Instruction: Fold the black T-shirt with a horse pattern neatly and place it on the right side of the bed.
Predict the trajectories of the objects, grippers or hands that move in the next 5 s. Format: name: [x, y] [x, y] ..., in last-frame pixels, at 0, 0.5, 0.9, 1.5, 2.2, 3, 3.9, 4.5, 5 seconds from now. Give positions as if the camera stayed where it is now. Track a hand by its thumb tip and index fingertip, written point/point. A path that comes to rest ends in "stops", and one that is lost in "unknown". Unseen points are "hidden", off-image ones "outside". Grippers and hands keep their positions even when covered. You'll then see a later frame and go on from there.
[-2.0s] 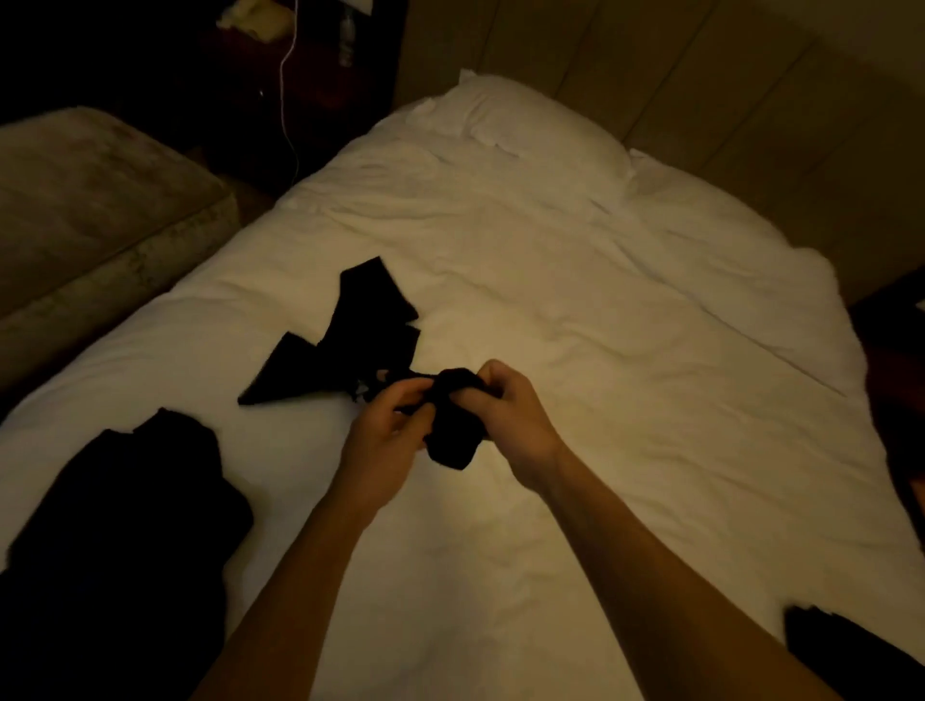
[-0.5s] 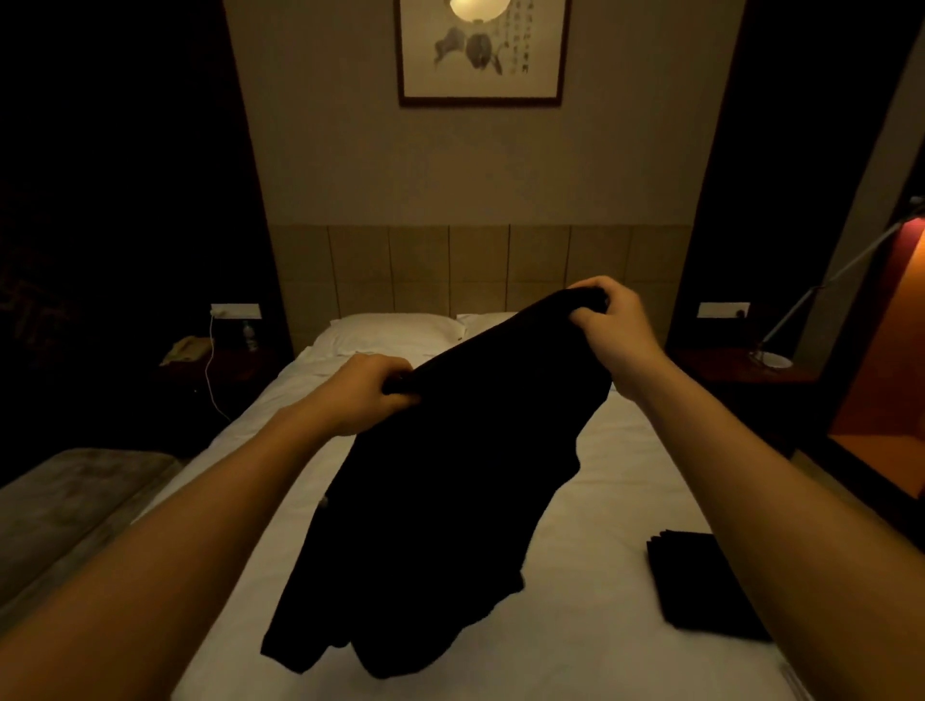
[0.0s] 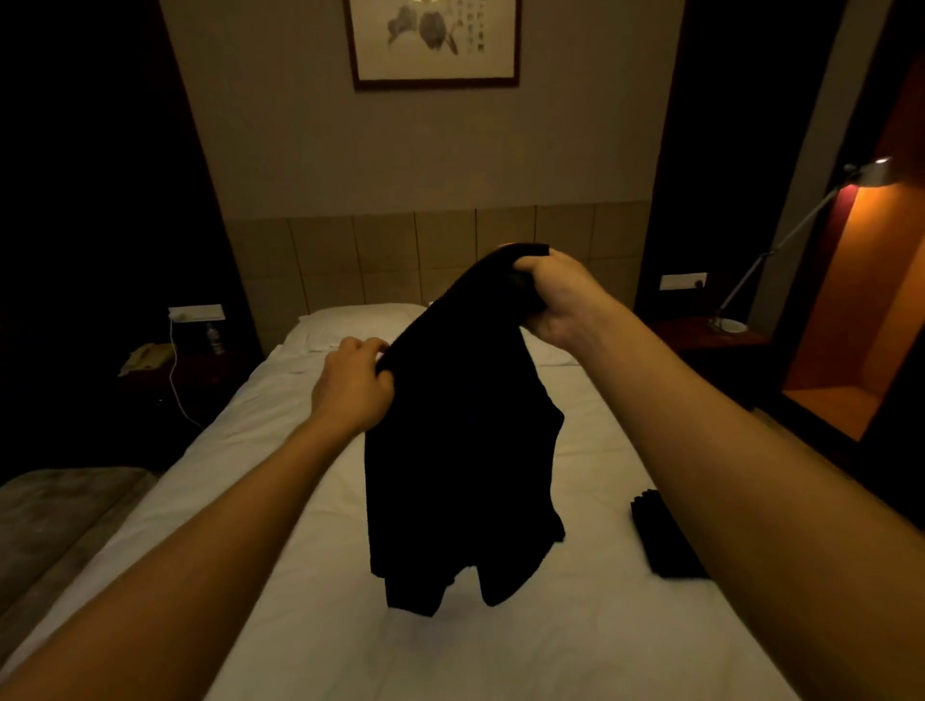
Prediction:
black T-shirt with horse print: [460, 441] [486, 503] [442, 512] [431, 514] [404, 659] outside [468, 640] [458, 603] [449, 606]
left hand: [387, 369]/[391, 355] [461, 446]/[472, 446] [454, 370]/[470, 369] [399, 393]/[394, 398] [269, 380]/[264, 376] [373, 668]/[357, 658] [398, 503]/[376, 534] [400, 505]/[383, 528] [368, 534]/[372, 550]
right hand: [515, 271]/[499, 253] [516, 276]/[501, 256] [443, 358]/[467, 296] [464, 368]/[437, 362] [630, 266]/[572, 265] [600, 563]/[625, 600] [515, 487]/[530, 494] [484, 493]/[497, 502] [460, 526]/[469, 512]

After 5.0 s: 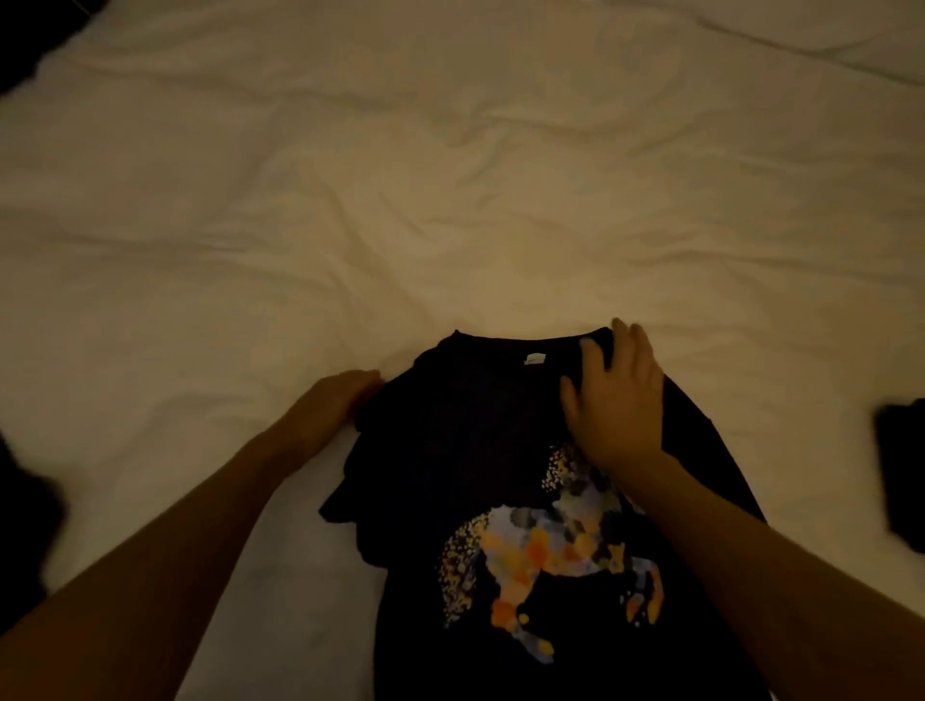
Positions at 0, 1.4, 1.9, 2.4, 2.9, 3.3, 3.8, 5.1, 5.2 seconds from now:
black T-shirt with horse print: [542, 549] [568, 642] [513, 665] [494, 675] [521, 659] [528, 628] [523, 563] [624, 581] [628, 578]
left hand: [393, 375]/[398, 389] [308, 445]/[309, 469] [273, 484]/[267, 491] [203, 428]/[157, 469] [216, 421]/[204, 445] [395, 373]/[378, 365] [434, 323]/[423, 337] [765, 394]/[728, 407] [769, 375]/[736, 391]
right hand: [575, 383]/[597, 358] [342, 505]/[346, 516] [295, 533]/[374, 558] [250, 537]/[244, 538] [239, 518]/[216, 558] [464, 433]/[471, 462] [592, 335]/[606, 345] [869, 410]/[853, 416] [873, 378]/[875, 380]

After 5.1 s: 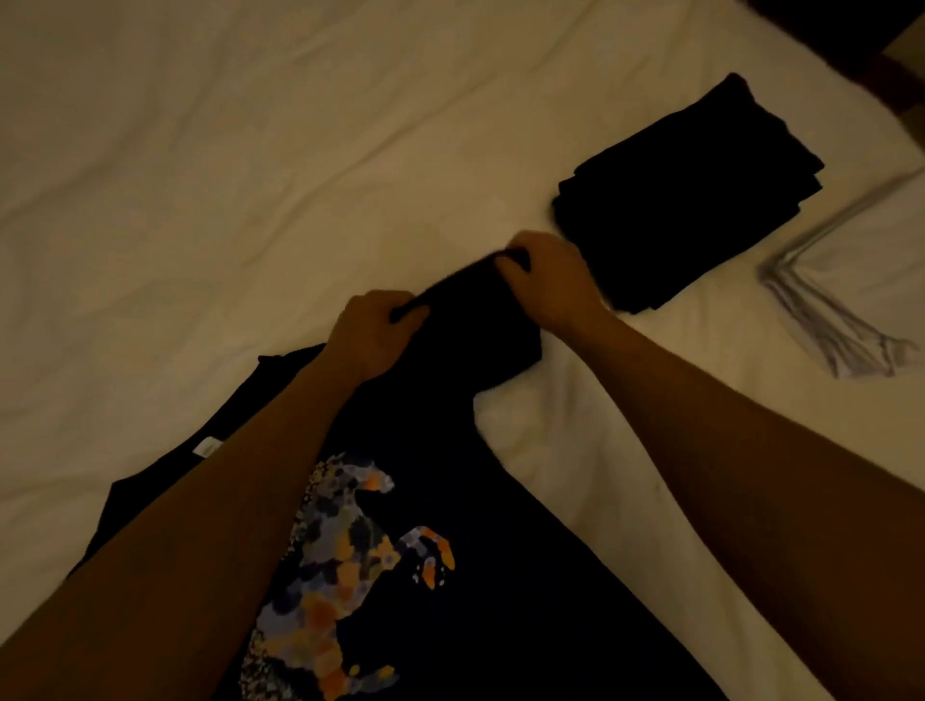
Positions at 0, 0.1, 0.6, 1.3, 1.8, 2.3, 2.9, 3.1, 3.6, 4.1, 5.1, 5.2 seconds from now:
black T-shirt with horse print: [405, 578] [410, 571] [412, 564] [403, 581] [395, 571] [413, 604] [406, 590] [409, 599] [403, 590] [409, 612] [435, 626] [433, 617]
left hand: [424, 303]/[414, 333] [419, 280]/[409, 315] [438, 279]/[434, 275] [460, 400]/[461, 380] outside outside outside outside outside outside outside outside
right hand: [498, 253]/[503, 260] [481, 223]/[495, 214] [516, 339]/[523, 346] [562, 427]/[560, 435] [657, 632]/[668, 636] outside/[738, 691] [718, 698]/[711, 687] outside [727, 676]/[720, 657] [782, 681]/outside [817, 696]/outside [804, 687]/outside

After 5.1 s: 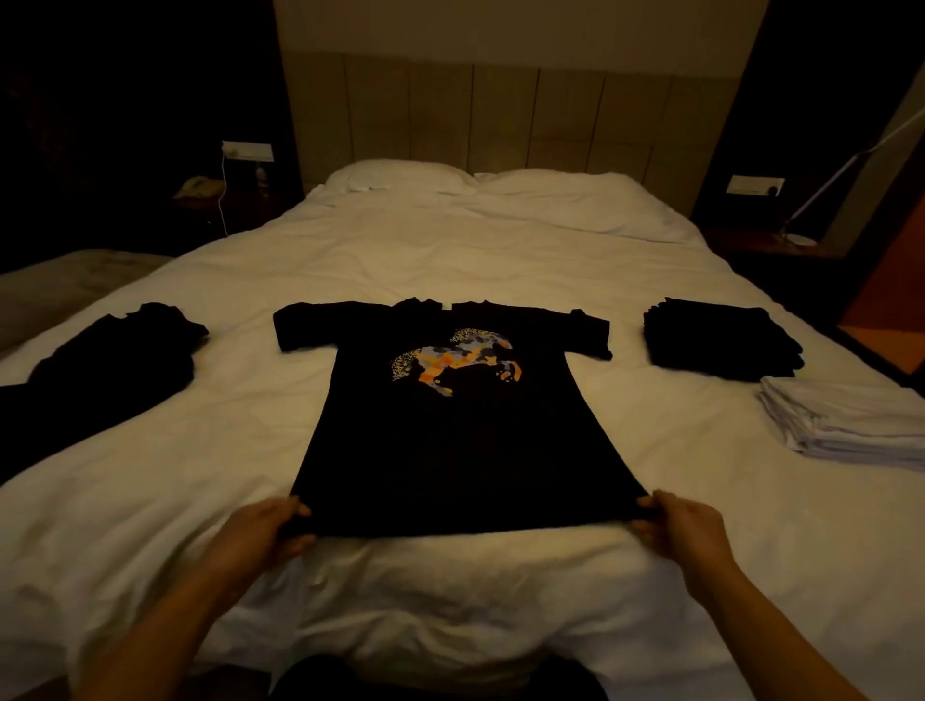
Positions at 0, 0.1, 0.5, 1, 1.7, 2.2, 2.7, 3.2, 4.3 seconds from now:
black T-shirt with horse print: [460, 409] [460, 411] [462, 413] [462, 413] [462, 383] [445, 381] [444, 375] [471, 413] [473, 426]
left hand: [297, 510]/[308, 516] [296, 530]/[309, 534] [302, 487]/[300, 496] [294, 375]/[291, 376] [296, 309]/[291, 333] [275, 310]/[275, 309] [317, 272]/[319, 266] [431, 307]/[433, 304] [416, 324]/[391, 316]
right hand: [657, 496]/[639, 507] [654, 510]/[638, 522] [623, 472]/[625, 484] [378, 367]/[377, 375] [289, 342]/[285, 345] [300, 333]/[308, 340] [328, 312]/[327, 314] [410, 333]/[408, 335] [433, 358]/[433, 358]

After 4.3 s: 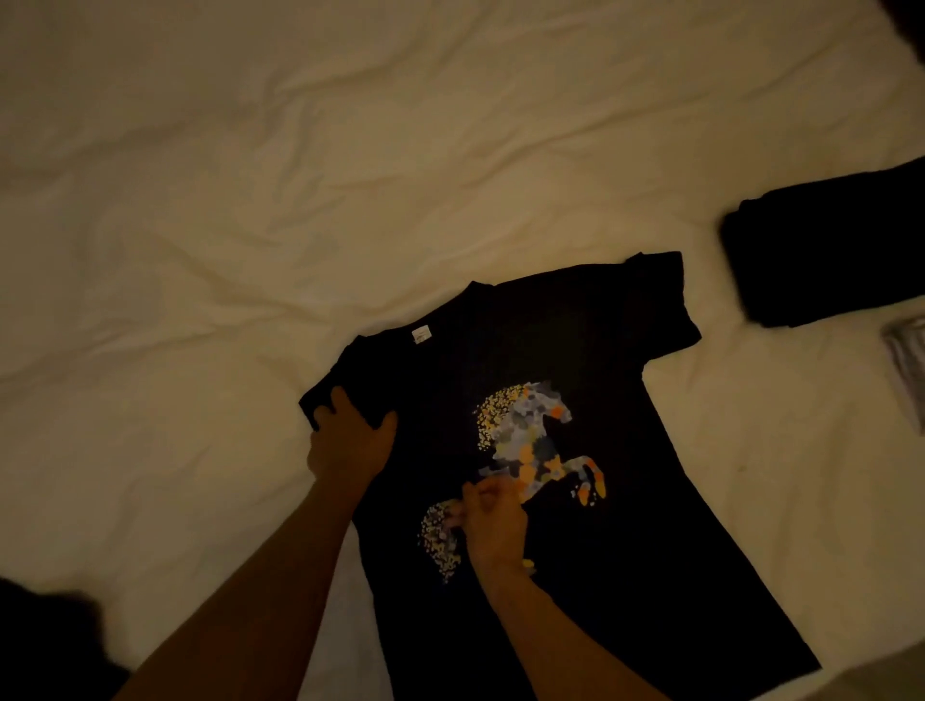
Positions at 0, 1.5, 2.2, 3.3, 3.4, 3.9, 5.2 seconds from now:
black T-shirt with horse print: [535, 499] [517, 495] [507, 514] [514, 499] [512, 497] [505, 448] [488, 412]
left hand: [397, 408]/[335, 385] [698, 262]/[698, 257] [504, 348]/[508, 336] [327, 369]/[298, 366] [348, 353]/[327, 363] [344, 273]/[342, 279] [379, 238]/[344, 234]
right hand: [466, 484]/[470, 494] [720, 335]/[720, 339] [574, 428]/[580, 418] [517, 283]/[524, 254] [503, 284]/[515, 266] [502, 223]/[511, 225] [507, 220]/[530, 202]

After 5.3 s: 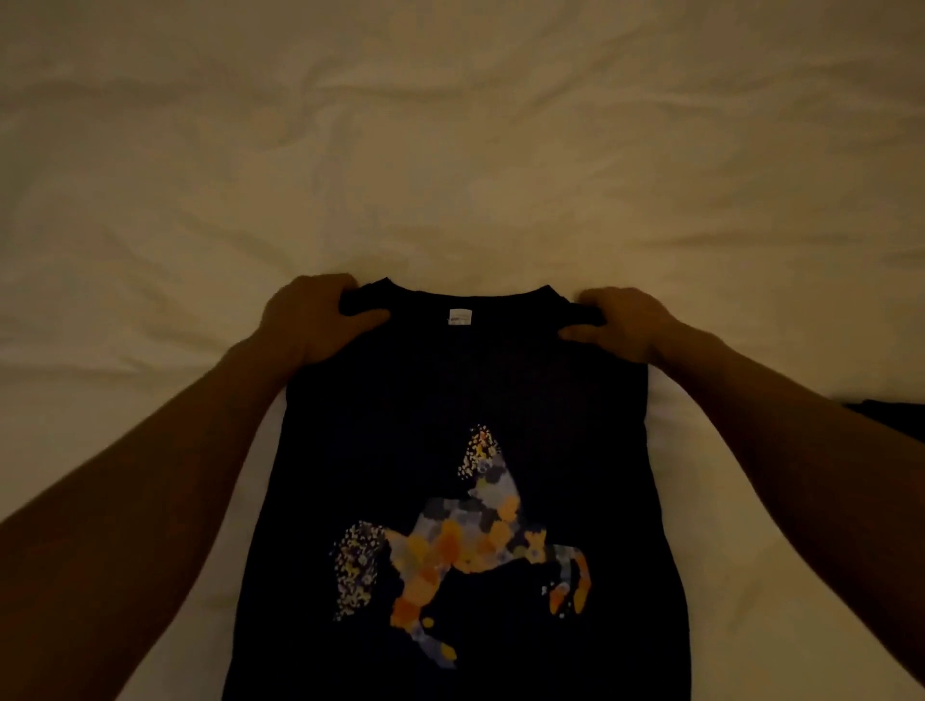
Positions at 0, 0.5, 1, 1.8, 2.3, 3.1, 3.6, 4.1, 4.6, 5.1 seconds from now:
black T-shirt with horse print: [462, 535] [467, 581] [470, 692] [470, 690] outside [469, 684] stops
left hand: [389, 310]/[357, 305] [370, 330]/[362, 326] [340, 581]/[358, 548] [357, 620]/[367, 585] [284, 458]/[266, 511] [283, 448]/[285, 460] [296, 474]/[294, 487] [474, 519]/[460, 455] [313, 496]/[262, 462] [305, 446]/[294, 438]
right hand: [559, 328]/[580, 316] [598, 330]/[612, 336] [626, 568]/[617, 545] [588, 595]/[581, 576] [648, 460]/[659, 481] [655, 439]/[652, 437] [662, 479]/[659, 462] [480, 507]/[491, 451] [635, 474]/[670, 447] [634, 446]/[632, 440]

